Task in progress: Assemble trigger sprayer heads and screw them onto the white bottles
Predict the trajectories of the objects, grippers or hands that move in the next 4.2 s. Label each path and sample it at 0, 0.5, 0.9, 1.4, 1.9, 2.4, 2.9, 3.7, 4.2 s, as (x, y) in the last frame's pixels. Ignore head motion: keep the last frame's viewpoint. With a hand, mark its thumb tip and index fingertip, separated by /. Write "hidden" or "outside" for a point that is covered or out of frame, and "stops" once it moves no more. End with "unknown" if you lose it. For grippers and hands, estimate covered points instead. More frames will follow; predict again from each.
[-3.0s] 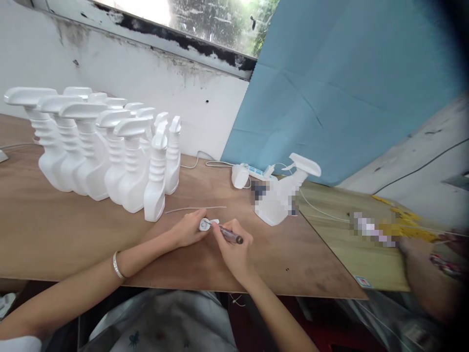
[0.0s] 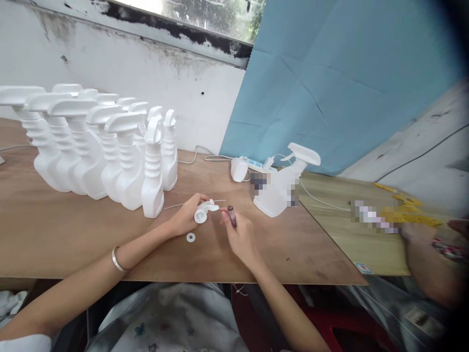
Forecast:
clear-handled screwdriver: (232, 217) (238, 220) (222, 222) (246, 216) (302, 204) hidden hidden hidden hidden
white trigger sprayer head: (204, 211) (215, 218) (213, 213) (241, 211) (247, 212) stops
white spray bottle with trigger head: (281, 187) (281, 187) (281, 187) (281, 187) (281, 187) (270, 177) (265, 165) (258, 151) (256, 150)
left hand: (208, 216)/(210, 202) (210, 228)/(224, 208) (209, 224)/(217, 203) (202, 222)/(210, 207) (199, 219)/(200, 216) (199, 219)/(203, 211) stops
right hand: (224, 214)/(219, 213) (221, 212)/(221, 211) (213, 221)/(218, 214) (241, 216)/(245, 216) (278, 201)/(298, 195) (263, 191)/(275, 190) unknown

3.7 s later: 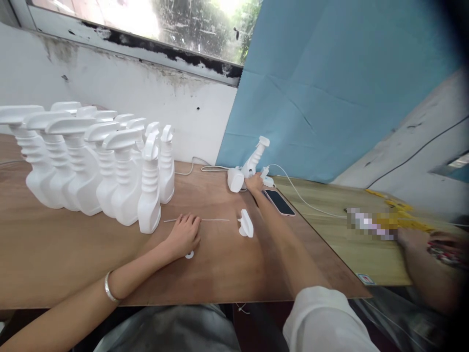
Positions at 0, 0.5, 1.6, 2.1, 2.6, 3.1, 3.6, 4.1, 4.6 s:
clear-handled screwdriver: hidden hidden hidden hidden hidden hidden hidden (202, 173) (220, 176)
white spray bottle with trigger head: (254, 162) (251, 161) (228, 171) (227, 169) (248, 164) stops
white plastic bottle: (235, 180) (235, 180) (235, 180) (235, 180) (235, 180) (235, 180) (235, 180) (206, 177) (218, 178)
right hand: (246, 179)/(256, 174) (245, 176)/(254, 174) (236, 181)/(239, 177) (233, 180)/(237, 175) (246, 179)/(250, 177) (245, 180)/(248, 179) (243, 176)/(252, 174) (198, 177)/(202, 168) (219, 180)/(218, 171)

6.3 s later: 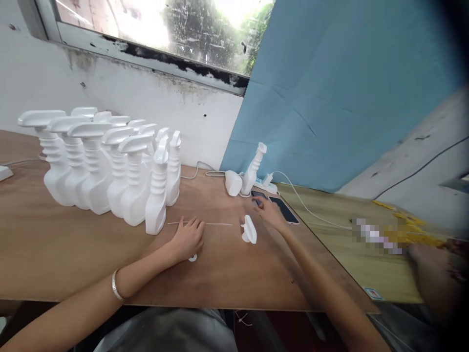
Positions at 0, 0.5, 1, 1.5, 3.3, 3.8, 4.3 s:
clear-handled screwdriver: (259, 203) (237, 234) (267, 241) hidden (271, 241) stops
white plastic bottle: (156, 204) (156, 204) (157, 199) (197, 228) (201, 187) (215, 184) (220, 184)
white trigger sprayer head: (161, 151) (161, 151) (162, 149) (259, 193) (438, 263) (389, 244) (402, 246)
thin translucent dip tube: hidden hidden hidden hidden (336, 233) (301, 232) (300, 233)
left hand: (200, 236)/(203, 228) (176, 205)/(173, 193) (161, 212)/(145, 213) (182, 253)/(183, 232) (201, 196)/(193, 173) (219, 190)/(217, 177) (225, 195)/(226, 175)
right hand: (255, 205)/(253, 198) (234, 223)/(231, 215) (263, 228)/(260, 225) (262, 228)/(245, 208) (412, 281)/(409, 275) (409, 245)/(373, 219) (421, 250)/(376, 217)

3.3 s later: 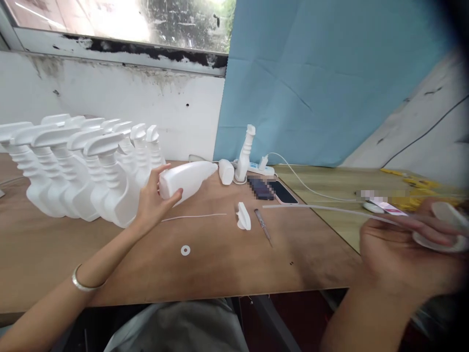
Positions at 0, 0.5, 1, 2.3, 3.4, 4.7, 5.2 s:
clear-handled screwdriver: (262, 225) (262, 225) (262, 225) (262, 225) (262, 225) (262, 225) (249, 216)
white plastic bottle: (185, 181) (205, 176) (212, 175) (216, 172) stops
white trigger sprayer head: (444, 227) (387, 213) (400, 213) (244, 210) (246, 228) (197, 232) (191, 231)
thin translucent dip tube: (330, 208) (290, 213) (289, 214) (204, 217) (183, 218) (168, 217) (168, 217)
white ring gasket: hidden hidden hidden hidden hidden (199, 230) (189, 231)
left hand: (181, 191)/(171, 168) (208, 181)/(205, 168) (217, 186)/(216, 165) (221, 223)/(224, 216) (221, 235)/(234, 243) (195, 244)/(208, 228) (192, 240)/(199, 229)
right hand: (415, 250)/(412, 243) (407, 211)/(366, 188) (421, 215)/(369, 185) (233, 203)/(219, 202) (239, 225)/(226, 217) (197, 240)/(199, 231) unknown

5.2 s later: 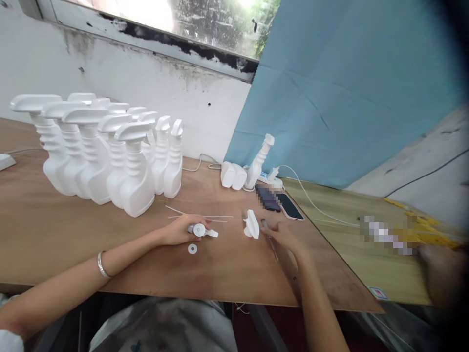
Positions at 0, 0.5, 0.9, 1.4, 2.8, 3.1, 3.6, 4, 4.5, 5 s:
clear-handled screwdriver: (266, 225) (253, 211) (215, 222) (210, 231) (224, 213) (219, 214) (207, 224) (194, 247) (208, 216) (297, 209)
white trigger sprayer head: (202, 231) (201, 228) (195, 221) (192, 222) (193, 223) (193, 223) (194, 220) (187, 207) (194, 209) (276, 206)
white ring gasket: (199, 230) (200, 227) (198, 220) (193, 221) (189, 224) (189, 224) (191, 221) (192, 233) (192, 248) (192, 248)
left hand: (202, 239)/(210, 230) (204, 238)/(210, 228) (200, 228)/(202, 222) (199, 226)/(192, 223) (198, 226)/(197, 221) (200, 228)/(199, 220) (199, 221)/(196, 216) (194, 208)/(187, 209) (190, 203)/(201, 199) (195, 224)/(197, 224)

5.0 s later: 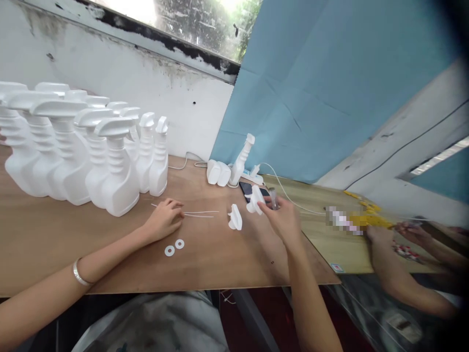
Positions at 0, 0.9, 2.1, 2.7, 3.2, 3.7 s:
clear-handled screwdriver: (274, 201) (245, 212) (231, 216) (242, 218) stops
white trigger sprayer head: (235, 218) (236, 217) (252, 222) (252, 222) (252, 222) hidden
white trigger sprayer head: (256, 199) hidden (260, 221) stops
white spray bottle with trigger head: (159, 159) (159, 159) (159, 159) (159, 159) (159, 159) (184, 163)
left hand: (182, 220)/(184, 220) (178, 218)/(180, 219) (178, 218)/(181, 219) (178, 218)/(183, 219) (178, 219)/(183, 219) (171, 200)/(177, 188)
right hand: (259, 202)/(262, 200) (239, 215)/(244, 216) (234, 220)/(233, 220) (222, 216)/(219, 216) (172, 164)/(180, 155) unknown

